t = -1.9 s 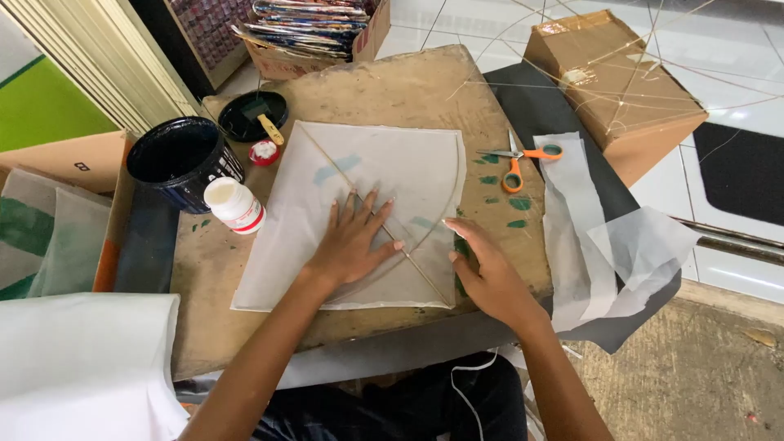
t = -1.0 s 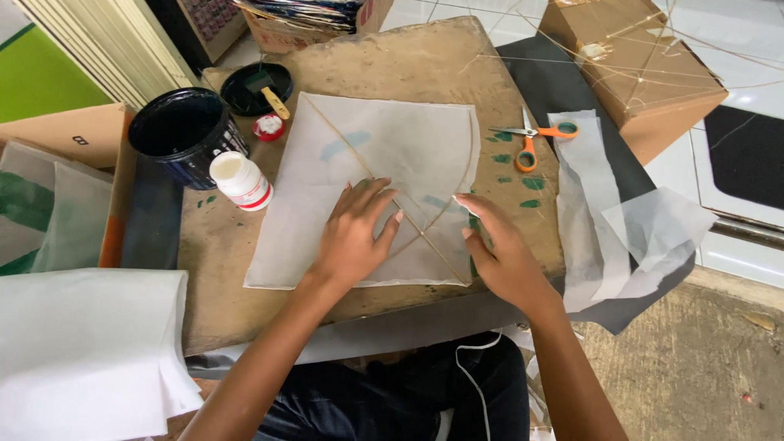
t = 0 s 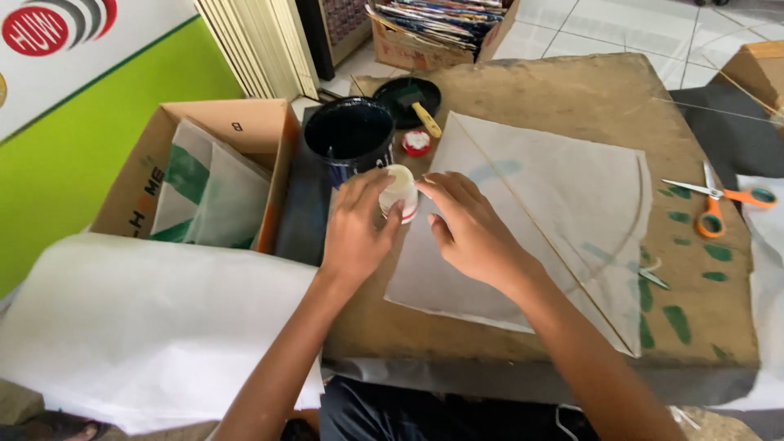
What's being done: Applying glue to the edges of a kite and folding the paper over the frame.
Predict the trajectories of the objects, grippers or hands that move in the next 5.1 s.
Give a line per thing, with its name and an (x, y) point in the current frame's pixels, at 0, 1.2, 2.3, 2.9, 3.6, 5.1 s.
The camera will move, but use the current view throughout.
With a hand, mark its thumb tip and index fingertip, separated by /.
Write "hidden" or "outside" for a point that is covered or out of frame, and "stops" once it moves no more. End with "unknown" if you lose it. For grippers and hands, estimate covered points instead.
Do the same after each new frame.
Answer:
white glue jar with red label: (398, 194) (408, 203) (421, 221) (422, 220) (423, 218) (416, 215)
left hand: (397, 203)/(393, 180) (413, 224)/(396, 170) (421, 239)/(427, 207) stops
right hand: (432, 215)/(413, 184) (444, 224)/(419, 207) (475, 248)/(434, 238) (471, 245)/(429, 225) (468, 241)/(436, 222) (468, 238)/(431, 225)

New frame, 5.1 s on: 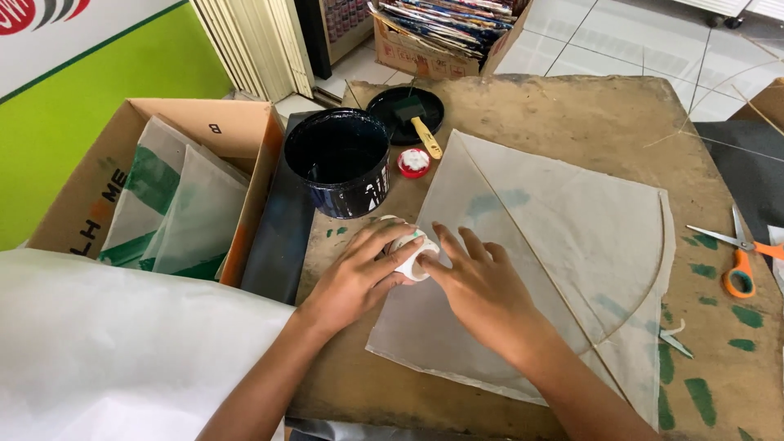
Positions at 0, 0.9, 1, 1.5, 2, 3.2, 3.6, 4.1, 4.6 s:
white glue jar with red label: (409, 251) (412, 253) (410, 249) (379, 230) (371, 229) stops
left hand: (410, 278)/(422, 245) (413, 277)/(422, 242) (411, 272)/(418, 235) (382, 237)/(365, 191) (475, 275)/(482, 241) (624, 365)/(624, 327) (619, 365)/(618, 328) (612, 361)/(613, 324) (615, 367)/(622, 329)
right hand: (467, 281)/(426, 263) (486, 280)/(431, 269) (489, 272)/(432, 258) (480, 265)/(442, 224) (620, 356)/(585, 291) (733, 388)/(746, 312) (712, 357)/(743, 291) (713, 361)/(729, 290) (692, 365)/(709, 296)

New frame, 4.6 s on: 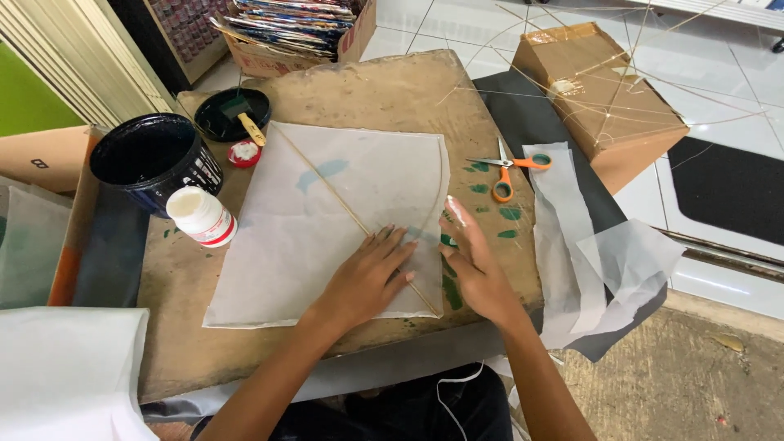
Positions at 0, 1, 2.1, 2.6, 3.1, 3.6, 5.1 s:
white paper kite with bamboo frame: (341, 223) (341, 223) (347, 194) (346, 197) (347, 198) (345, 198) (342, 209)
left hand: (414, 273)/(419, 244) (424, 170)/(429, 160) (430, 144)/(436, 136) (429, 145)/(436, 136) (428, 141)/(435, 134) (426, 147)/(434, 140) (422, 145)/(434, 138)
right hand: (451, 252)/(450, 198) (463, 190)/(448, 149) (454, 166)/(440, 143) (461, 175)/(448, 158) (459, 164)/(445, 142) (458, 165)/(440, 137) (452, 200)/(442, 177)

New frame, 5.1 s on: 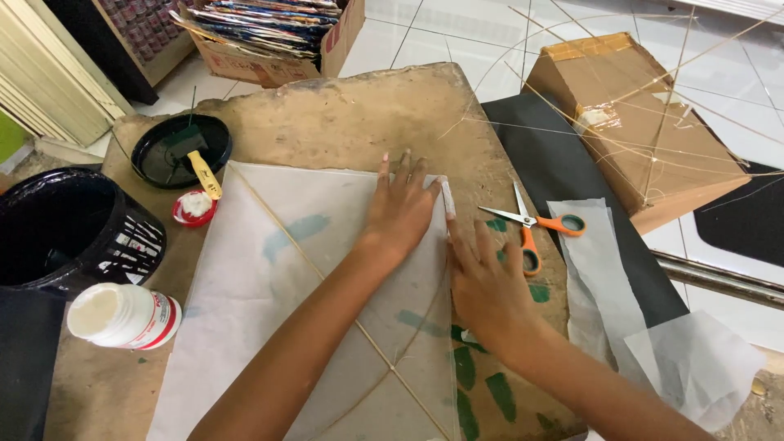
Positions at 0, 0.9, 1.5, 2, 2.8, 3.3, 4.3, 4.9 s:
left hand: (424, 195)/(438, 183) (429, 198)/(439, 183) (430, 216)/(438, 163) (425, 231)/(419, 185) (425, 231)/(429, 208) (423, 236)/(426, 213) (432, 220)/(436, 196) (429, 220)/(432, 198)
right hand: (463, 272)/(449, 240) (492, 309)/(463, 271) (498, 313)/(475, 253) (478, 253)/(462, 205) (463, 200)/(470, 172) (458, 186)/(452, 182) (473, 190)/(488, 152) (474, 209)/(478, 161)

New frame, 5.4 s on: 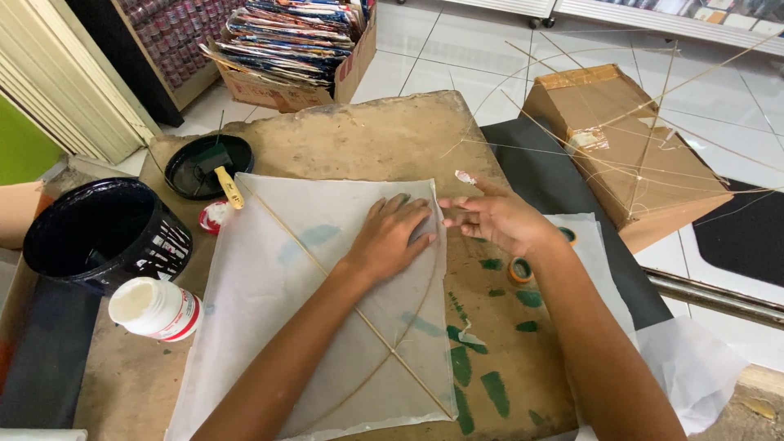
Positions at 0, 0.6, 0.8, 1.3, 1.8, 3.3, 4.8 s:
left hand: (430, 234)/(431, 216) (429, 234)/(432, 213) (421, 217)/(430, 207) (414, 207)/(432, 201) (416, 204)/(426, 195) (415, 220)/(431, 205) (391, 275)/(404, 246)
right hand: (462, 204)/(463, 177) (457, 211)/(455, 186) (457, 216)/(456, 184) (464, 229)/(461, 178) (455, 254)/(437, 183) (482, 292)/(443, 224) (459, 308)/(471, 236)

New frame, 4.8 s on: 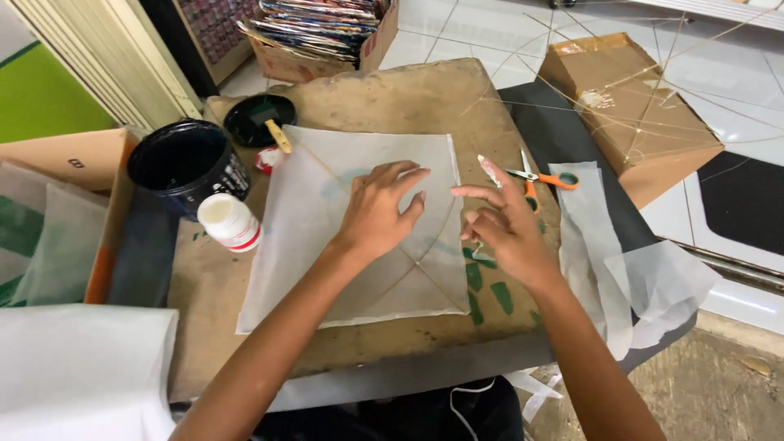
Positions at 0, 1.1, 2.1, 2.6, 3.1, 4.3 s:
white glue jar with red label: (230, 223) (230, 223) (229, 222) (239, 230) (244, 236) (260, 240)
left hand: (418, 197)/(429, 174) (218, 242)/(217, 223) (237, 242)/(202, 199) (247, 252)/(206, 199) (252, 255)/(227, 213) (263, 262)/(246, 225)
right hand: (474, 217)/(485, 160) (253, 262)/(236, 212) (245, 235)/(217, 215) (262, 258)/(244, 240) (288, 260)/(279, 258) (323, 252)/(293, 244)

